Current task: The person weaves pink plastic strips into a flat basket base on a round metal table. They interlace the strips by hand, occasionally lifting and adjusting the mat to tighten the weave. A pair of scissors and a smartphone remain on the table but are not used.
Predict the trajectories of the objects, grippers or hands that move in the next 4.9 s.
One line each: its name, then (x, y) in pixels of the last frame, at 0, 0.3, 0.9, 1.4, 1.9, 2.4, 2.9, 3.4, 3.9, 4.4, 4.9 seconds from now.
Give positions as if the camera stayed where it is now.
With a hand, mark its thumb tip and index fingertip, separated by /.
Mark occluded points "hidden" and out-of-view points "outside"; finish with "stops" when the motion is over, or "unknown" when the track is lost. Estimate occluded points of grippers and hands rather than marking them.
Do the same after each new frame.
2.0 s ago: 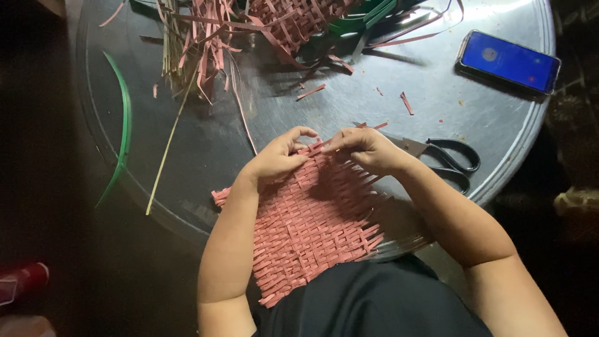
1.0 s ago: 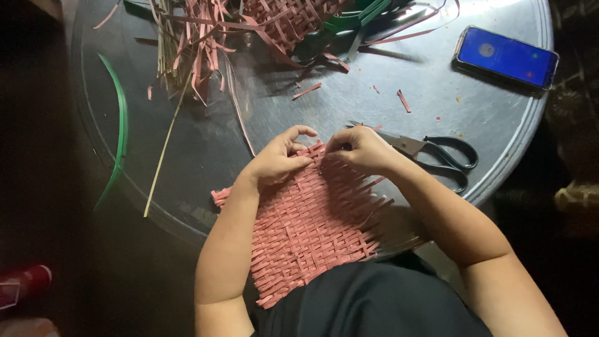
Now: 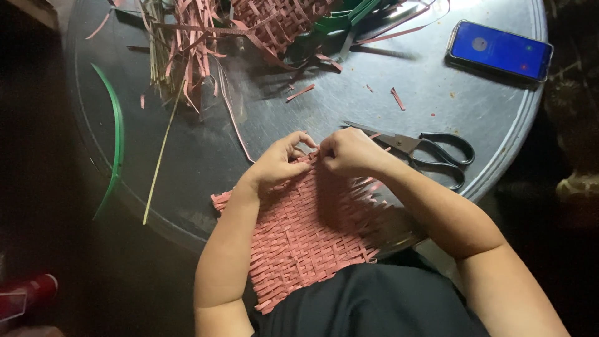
left hand: (307, 169)/(314, 148) (308, 167)/(315, 148) (306, 166)/(311, 142) (307, 166)/(313, 141) (302, 164)/(310, 142) (301, 160)/(309, 143) (296, 165)/(308, 146) (301, 170)/(313, 144) (301, 172)/(309, 149) (298, 171)/(312, 153) (312, 165)/(315, 162)

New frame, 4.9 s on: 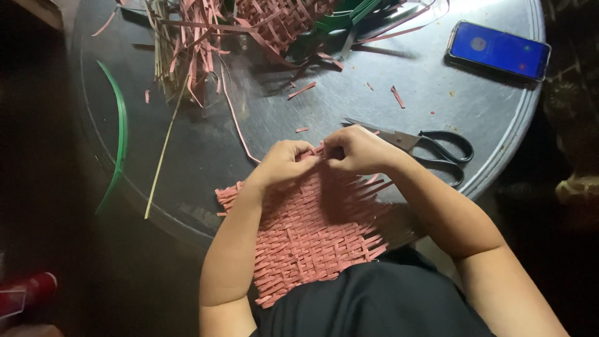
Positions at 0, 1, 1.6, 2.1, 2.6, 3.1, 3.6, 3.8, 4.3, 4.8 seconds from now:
left hand: (313, 162)/(316, 159) (302, 169)/(300, 163) (299, 171)/(299, 166) (292, 171)/(298, 169) (297, 173)/(304, 170) (298, 171)/(308, 165) (298, 169)/(309, 164) (298, 168)/(310, 162) (300, 168)/(312, 157) (305, 168)/(316, 151)
right hand: (332, 161)/(325, 161) (337, 152)/(328, 152) (327, 159)/(327, 160) (317, 165)/(319, 164) (311, 164)/(316, 163) (314, 163)/(317, 161) (312, 163)/(315, 161) (312, 164)/(315, 162) (313, 164)/(312, 161) (324, 159)/(328, 158)

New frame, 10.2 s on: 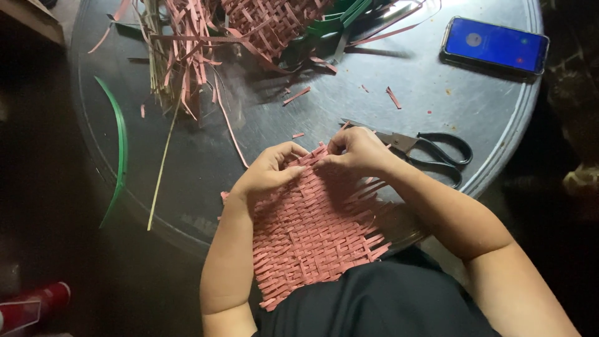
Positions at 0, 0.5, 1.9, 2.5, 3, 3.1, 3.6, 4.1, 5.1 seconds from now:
left hand: (307, 169)/(314, 153) (306, 172)/(312, 152) (310, 168)/(310, 157) (314, 159)/(305, 141) (315, 162)/(314, 158) (319, 162)/(319, 156) (307, 160)/(313, 150) (304, 158)/(311, 154) (304, 163)/(314, 156)
right hand: (323, 161)/(330, 162) (338, 144)/(335, 145) (334, 154)/(329, 144) (360, 137)/(357, 118) (341, 168)/(334, 171) (332, 186)/(324, 189) (325, 169)/(319, 159) (328, 160)/(328, 151) (323, 156)/(330, 144)

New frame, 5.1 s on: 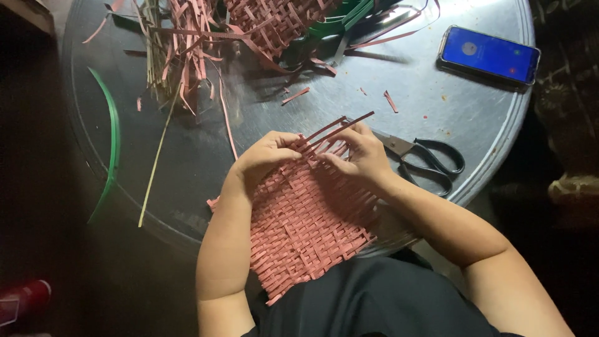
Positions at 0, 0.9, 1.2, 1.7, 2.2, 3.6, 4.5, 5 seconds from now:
left hand: (305, 159)/(314, 153) (315, 162)/(315, 157) (317, 158)/(315, 145) (317, 152)/(320, 146) (312, 151)/(318, 146) (301, 159)/(311, 140) stops
right hand: (323, 154)/(330, 142) (323, 155)/(324, 147) (327, 152)/(329, 147) (326, 151)/(327, 149) (322, 153)/(325, 150) (330, 159)/(324, 159) stops

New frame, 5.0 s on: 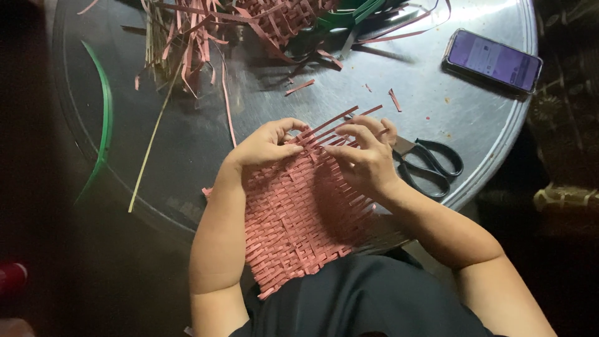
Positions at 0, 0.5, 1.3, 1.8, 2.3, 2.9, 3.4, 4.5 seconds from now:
left hand: (304, 150)/(315, 130) (303, 150)/(314, 130) (307, 152)/(319, 137) (308, 162)/(322, 137) (301, 161)/(309, 133) (303, 161)/(311, 129) (300, 158)/(310, 125) (304, 160)/(316, 126)
right hand: (334, 150)/(326, 153) (338, 144)/(330, 145) (319, 159)/(313, 160) (325, 164)/(313, 157) (394, 124)/(400, 116) (328, 155)/(328, 143) (329, 152)/(330, 143) (318, 152)/(317, 159)

